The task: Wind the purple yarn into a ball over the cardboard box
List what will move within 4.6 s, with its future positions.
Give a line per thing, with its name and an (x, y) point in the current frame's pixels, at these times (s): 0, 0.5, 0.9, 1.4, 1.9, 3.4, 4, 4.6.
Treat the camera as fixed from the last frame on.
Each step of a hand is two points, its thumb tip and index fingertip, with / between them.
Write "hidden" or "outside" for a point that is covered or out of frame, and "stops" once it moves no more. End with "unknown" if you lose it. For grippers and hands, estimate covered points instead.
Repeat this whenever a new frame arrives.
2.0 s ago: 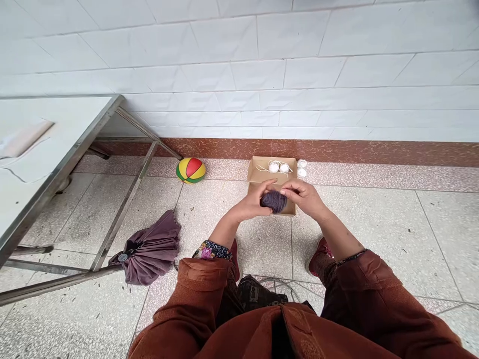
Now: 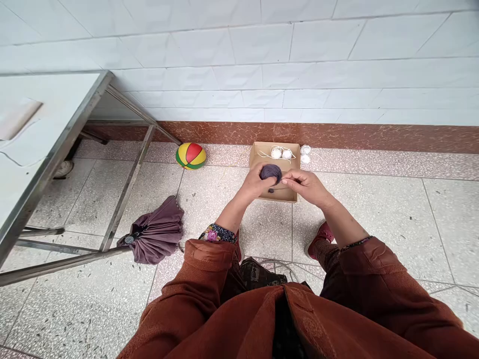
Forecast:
purple yarn ball: (271, 175) (276, 179) (271, 176) (275, 173) (275, 178) (271, 170) (285, 184) (277, 171)
left hand: (277, 179)/(274, 167) (266, 170)/(283, 166) (277, 180)/(273, 168) (270, 178)/(278, 162) (281, 181)/(278, 171) (269, 168)/(271, 164) (281, 177)/(287, 168) (277, 172)/(277, 164)
right hand: (282, 181)/(282, 186) (285, 177)/(287, 183) (280, 182)/(279, 186) (283, 176)/(281, 180) (283, 176)/(280, 179) (278, 185)/(273, 187) (288, 169)/(287, 175) (282, 180)/(280, 185)

